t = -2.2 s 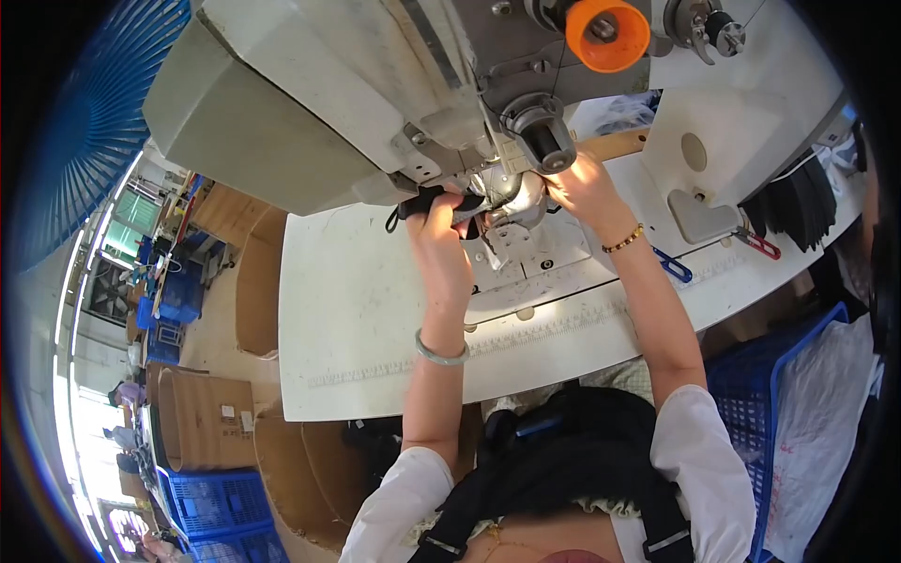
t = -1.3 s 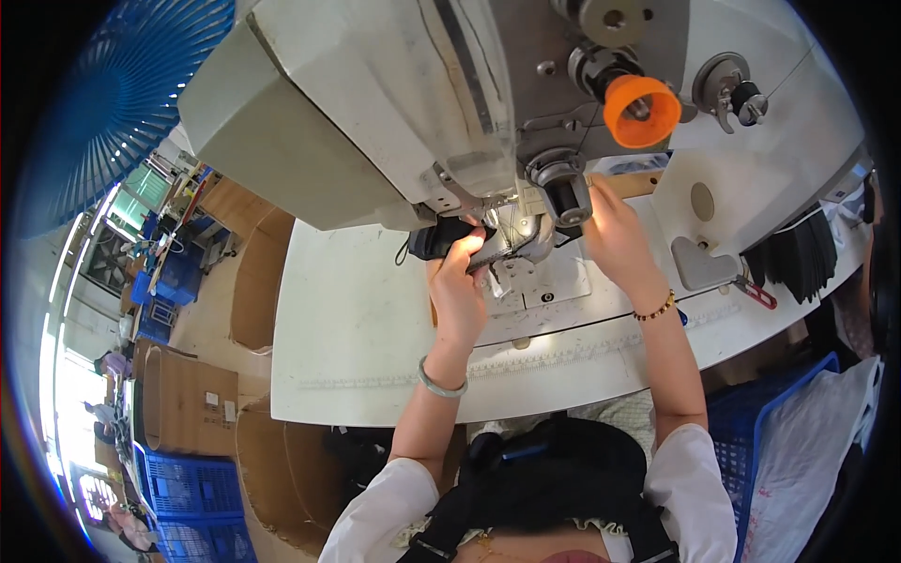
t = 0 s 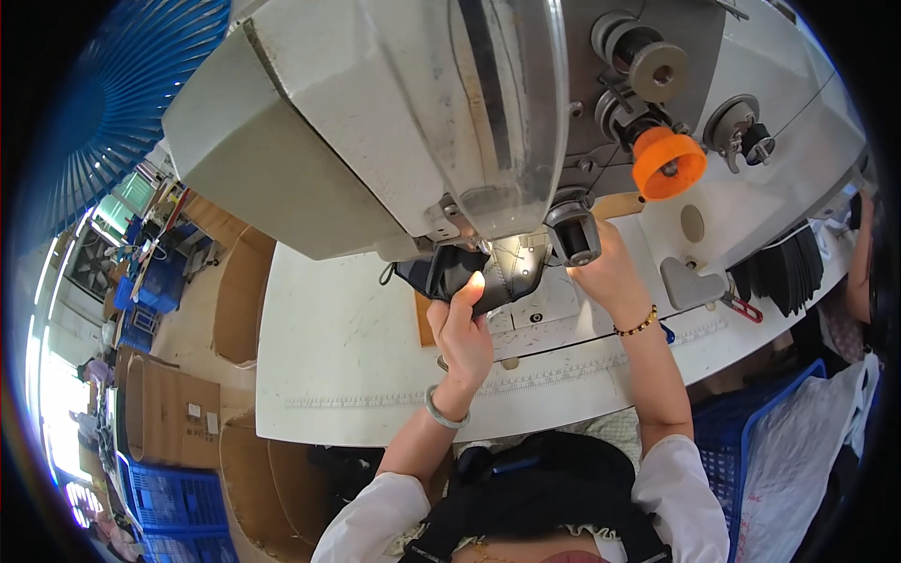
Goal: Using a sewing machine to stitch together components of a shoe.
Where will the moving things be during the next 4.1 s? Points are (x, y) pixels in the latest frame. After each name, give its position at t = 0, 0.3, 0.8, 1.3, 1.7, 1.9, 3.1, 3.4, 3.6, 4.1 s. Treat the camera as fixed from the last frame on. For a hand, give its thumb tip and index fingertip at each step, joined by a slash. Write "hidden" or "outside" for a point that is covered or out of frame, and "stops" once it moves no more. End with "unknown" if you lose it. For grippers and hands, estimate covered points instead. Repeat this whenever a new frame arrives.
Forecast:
black and gray shoe upper: (469, 274) (471, 278) (469, 277) (473, 282) (471, 276) (472, 275) (479, 281) (450, 280) (446, 269) (449, 266)
left hand: (473, 301)/(473, 282) (475, 301)/(477, 276) (478, 282)/(482, 294) (474, 284)/(475, 278) (475, 279)/(485, 300) (473, 278)/(482, 299) (475, 277)/(484, 297) (471, 273)/(484, 282) (473, 269)/(478, 270) (469, 267)/(472, 269)
right hand: (564, 249)/(549, 224) (569, 251)/(556, 226) (560, 233)/(558, 223) (557, 228)/(552, 214) (550, 232)/(543, 218) (552, 234)/(543, 218) (558, 250)/(541, 238) (562, 252)/(545, 238) (551, 266)/(545, 244) (541, 288)/(548, 266)

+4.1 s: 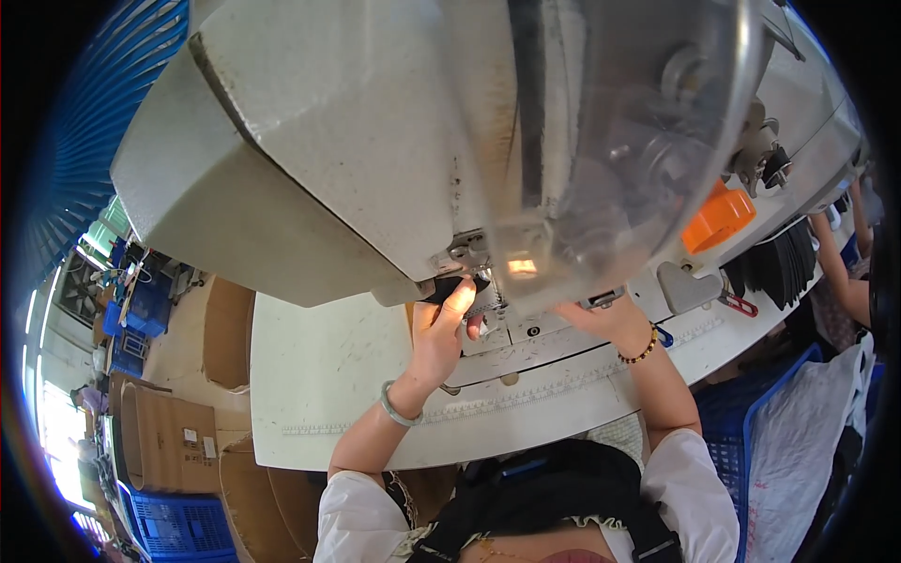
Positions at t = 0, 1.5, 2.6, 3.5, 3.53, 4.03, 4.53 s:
black and gray shoe upper: (443, 289) (443, 279) (475, 284) (342, 328) (339, 344) (424, 472) (470, 455)
blue-handled thread snips: (663, 338) (663, 338) (663, 338) (638, 335) (637, 335) (627, 334) (564, 379)
left hand: (464, 288)/(467, 290) (460, 276)/(476, 286) (453, 264)/(469, 282) (272, 312)/(269, 284) (269, 326)/(267, 297) (447, 400)/(464, 395) (510, 370)/(506, 360)
right hand: (541, 306)/(546, 284) (527, 277)/(532, 263) (527, 275)/(537, 253) (616, 320)/(611, 288) (622, 327)/(616, 295) (625, 347)/(625, 329) (538, 399)/(549, 400)

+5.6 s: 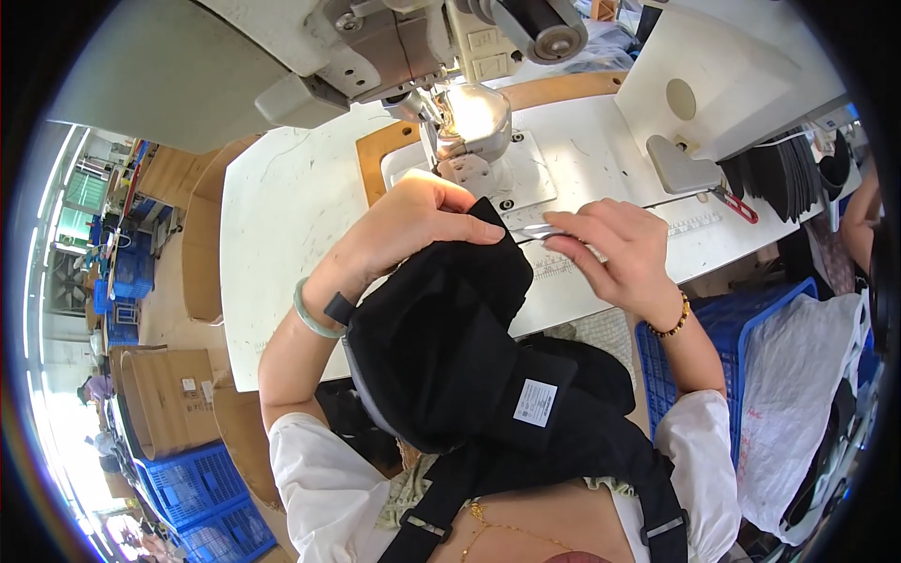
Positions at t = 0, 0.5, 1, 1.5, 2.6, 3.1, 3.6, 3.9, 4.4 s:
black and gray shoe upper: (443, 338) (434, 338) (435, 339) (436, 338) (430, 356) (443, 346) (437, 349) (434, 349) (395, 347)
blue-handled thread snips: (543, 231) (532, 258) (548, 233) (547, 252) (445, 279) (463, 269) (444, 274) (441, 269) (624, 268)
left hand: (485, 237)/(477, 237) (476, 235)/(471, 239) (473, 233)/(465, 239) (475, 231)/(469, 238) (413, 295)/(377, 279) (410, 273)/(391, 264) (387, 285)/(431, 274) (383, 287)/(432, 271) (321, 308)/(324, 293)
right hand: (556, 252)/(559, 223) (531, 276)/(545, 234) (548, 252)/(559, 222) (546, 260)/(558, 236) (462, 306)/(459, 277) (457, 291)/(480, 247) (443, 292)/(465, 260) (445, 287)/(463, 265) (639, 274)/(622, 233)

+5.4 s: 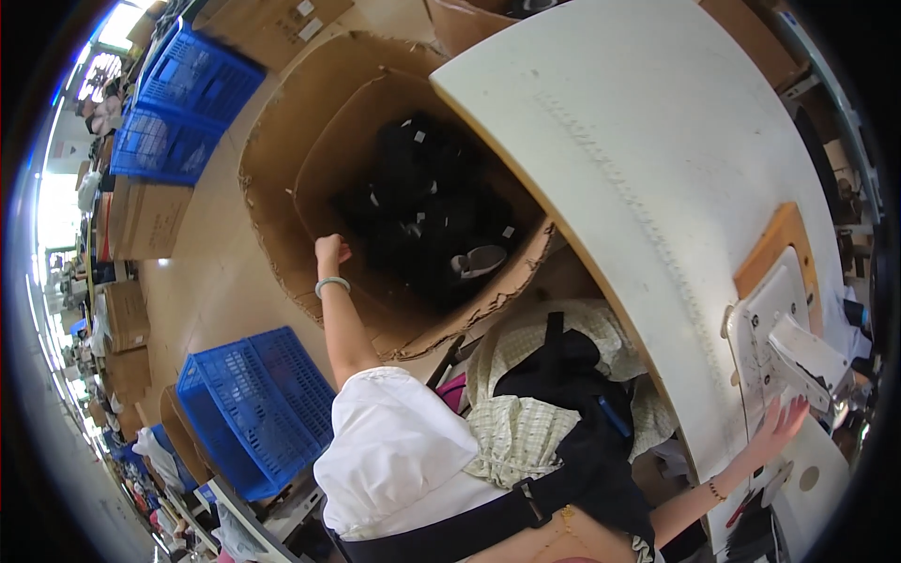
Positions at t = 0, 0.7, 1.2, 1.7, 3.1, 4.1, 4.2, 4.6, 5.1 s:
black and gray shoe upper: (476, 263) (476, 261) (317, 80) (762, 177) (755, 513) (761, 520) (759, 511) (789, 450) (791, 447)
left hand: (341, 235)/(344, 238) (462, 267)/(450, 269) (271, 153)/(282, 165) (599, 79)/(598, 132) (784, 421)/(786, 399) (768, 451)/(769, 425) (772, 437)/(773, 417) (821, 403)/(807, 394) (827, 396)/(814, 395)
right hand: (783, 401)/(801, 397) (810, 387)/(816, 373) (786, 372)/(798, 361) (767, 376)/(783, 349) (750, 495)/(793, 432) (768, 477)/(775, 454) (781, 460)/(785, 441) (826, 415)/(827, 404) (830, 408)/(819, 415)

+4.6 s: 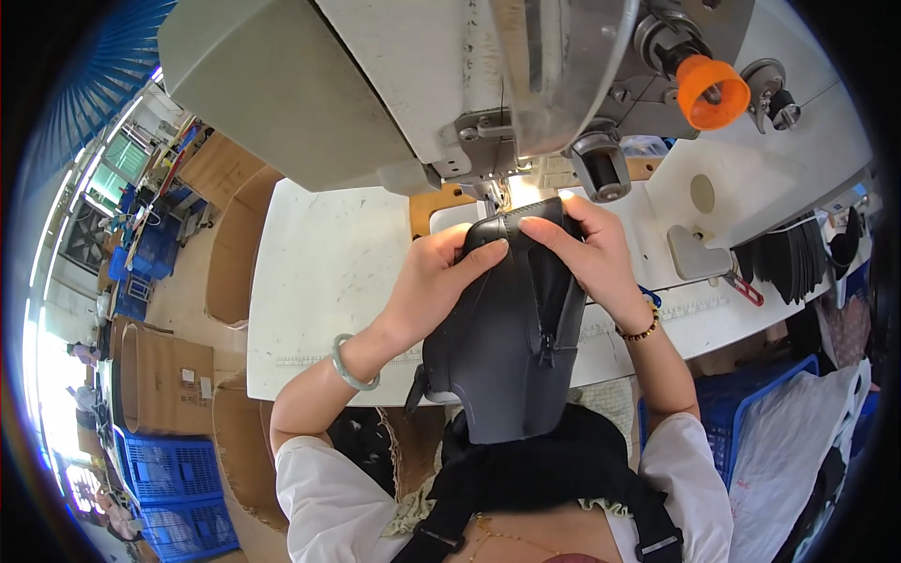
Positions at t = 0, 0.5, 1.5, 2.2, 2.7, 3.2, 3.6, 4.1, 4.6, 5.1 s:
black and gray shoe upper: (504, 324) (508, 318) (487, 343) (368, 300) (338, 273) (363, 217) (418, 194) (419, 198) (417, 200) (425, 216)
left hand: (500, 249)/(496, 265) (497, 236)/(503, 251) (471, 263)/(480, 263) (451, 405)/(456, 404) (389, 278)/(386, 254) (408, 174)/(425, 193) (466, 152)/(472, 144) (454, 161)/(467, 147) (454, 173)/(473, 186) (462, 181)/(487, 194)
right hand: (532, 229)/(534, 219) (540, 211)/(563, 221) (548, 294)/(542, 276) (417, 262)/(431, 272) (401, 267)/(410, 279) (582, 211)/(600, 185) (528, 165)/(530, 128) (559, 181)/(538, 159) (572, 188)/(541, 163) (571, 193)/(540, 169)

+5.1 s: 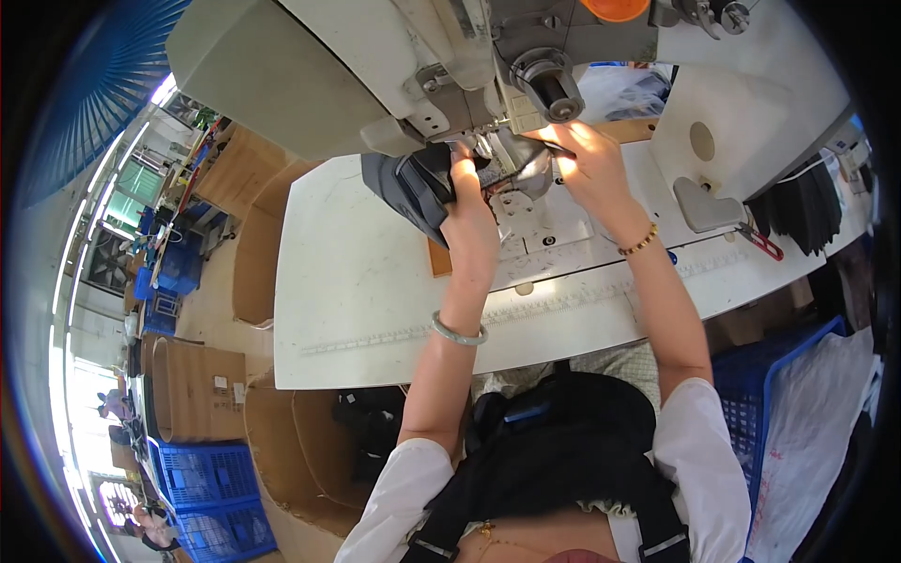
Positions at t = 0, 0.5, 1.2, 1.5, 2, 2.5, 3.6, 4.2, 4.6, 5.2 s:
black and gray shoe upper: (427, 187) (441, 188) (453, 199) (449, 188) (455, 197) (460, 198) (458, 198) (455, 193) (452, 194) (441, 194)
left hand: (457, 150)/(485, 161) (463, 174)/(462, 155) (475, 192)/(468, 176) (465, 206)/(458, 165) (474, 185)/(480, 187) (474, 185)/(480, 179) (474, 180)/(485, 181) (470, 182)/(477, 172) (472, 196)/(478, 189) (472, 188)/(472, 173)
right hand: (567, 151)/(530, 130) (570, 157)/(539, 145) (580, 167)/(547, 155) (581, 174)/(545, 155) (583, 173)/(554, 161) (585, 171)/(554, 160) (586, 170)/(556, 159) (584, 167)/(549, 156) (580, 164)/(550, 150) (581, 163)/(550, 143)

